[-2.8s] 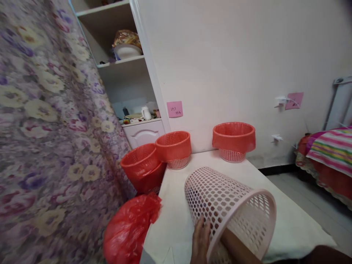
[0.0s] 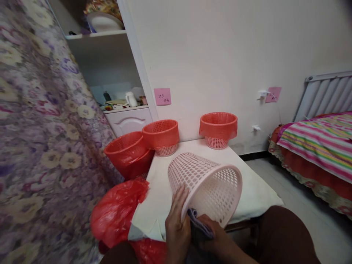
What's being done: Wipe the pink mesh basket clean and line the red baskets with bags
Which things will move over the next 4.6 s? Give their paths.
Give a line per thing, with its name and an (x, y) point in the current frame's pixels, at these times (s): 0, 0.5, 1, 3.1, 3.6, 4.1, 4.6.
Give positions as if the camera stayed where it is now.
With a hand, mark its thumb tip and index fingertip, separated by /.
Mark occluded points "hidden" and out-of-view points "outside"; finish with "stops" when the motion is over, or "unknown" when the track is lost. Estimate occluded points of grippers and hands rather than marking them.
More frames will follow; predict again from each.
pink mesh basket: (205, 188) (204, 190) (206, 184) (208, 182) (216, 185) (203, 187) (202, 190)
grey cloth with purple trim: (199, 226) (224, 191) (203, 217) hidden (227, 197) (200, 216) (211, 211)
left hand: (183, 214)/(188, 192) (186, 216)/(193, 189) (187, 214)/(189, 191) (190, 206)/(198, 179) (199, 208)/(206, 184) (187, 211)/(197, 185) (188, 210)/(199, 183)
right hand: (199, 245)/(192, 229) (237, 209)/(224, 192) (206, 221)/(199, 212) unknown

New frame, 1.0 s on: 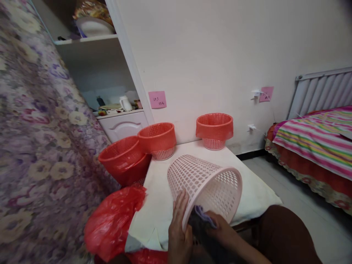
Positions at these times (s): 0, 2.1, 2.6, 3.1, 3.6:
pink mesh basket: (204, 188) (206, 186) (214, 188) (200, 192) (200, 194)
grey cloth with purple trim: (202, 222) hidden (226, 200) (199, 221) (211, 216)
left hand: (186, 221)/(187, 197) (189, 212)/(195, 184) (198, 214)/(203, 189) (185, 218)/(195, 190) (186, 217)/(197, 188)

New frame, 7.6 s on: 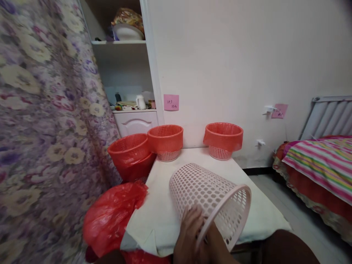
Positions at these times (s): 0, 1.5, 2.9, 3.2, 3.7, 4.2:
grey cloth with purple trim: hidden (209, 248) (225, 186) (252, 200) (239, 236) (256, 241)
left hand: (197, 239)/(202, 218) (194, 225)/(206, 194) (195, 220)/(207, 190) (193, 224)/(206, 191) (188, 218)/(191, 190) (185, 201)/(189, 174)
right hand: (199, 234)/(193, 219) (205, 258)/(197, 247) (235, 197)/(226, 180) (247, 200)/(247, 193) (236, 231)/(236, 225) (255, 251)/(248, 237)

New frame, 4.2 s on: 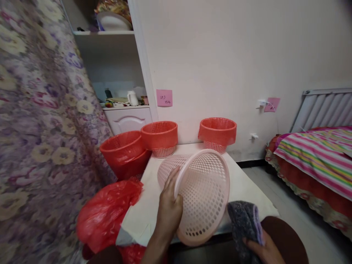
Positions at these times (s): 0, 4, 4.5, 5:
pink mesh basket: (195, 194) (214, 180) stops
grey cloth with purple trim: (245, 229) hidden hidden (233, 218)
left hand: (177, 196)/(181, 170) (216, 188)/(222, 169) stops

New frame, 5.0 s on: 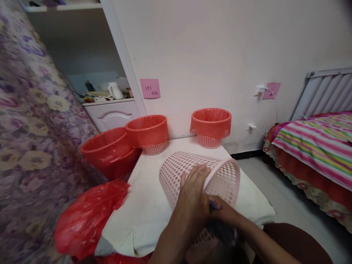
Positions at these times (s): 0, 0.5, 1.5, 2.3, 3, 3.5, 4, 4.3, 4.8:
pink mesh basket: (199, 188) (201, 186) (196, 194) (183, 203) (176, 205) (172, 207) (179, 199) (181, 203) (188, 194)
grey cloth with purple trim: (221, 227) (212, 239) (213, 162) (222, 223) (212, 244) (229, 204) (181, 193) (201, 174) (233, 181)
left hand: (199, 200)/(208, 171) (202, 191)/(213, 165) (189, 186)/(202, 160) (162, 207)/(168, 180) unknown
right hand: (206, 212)/(197, 200) (212, 252)/(196, 232) (221, 171)/(214, 151) (220, 216)/(218, 207) (216, 252)/(213, 261) (226, 200)/(222, 195) (191, 213)/(176, 186) (207, 182)/(198, 164) (230, 178)/(229, 173)

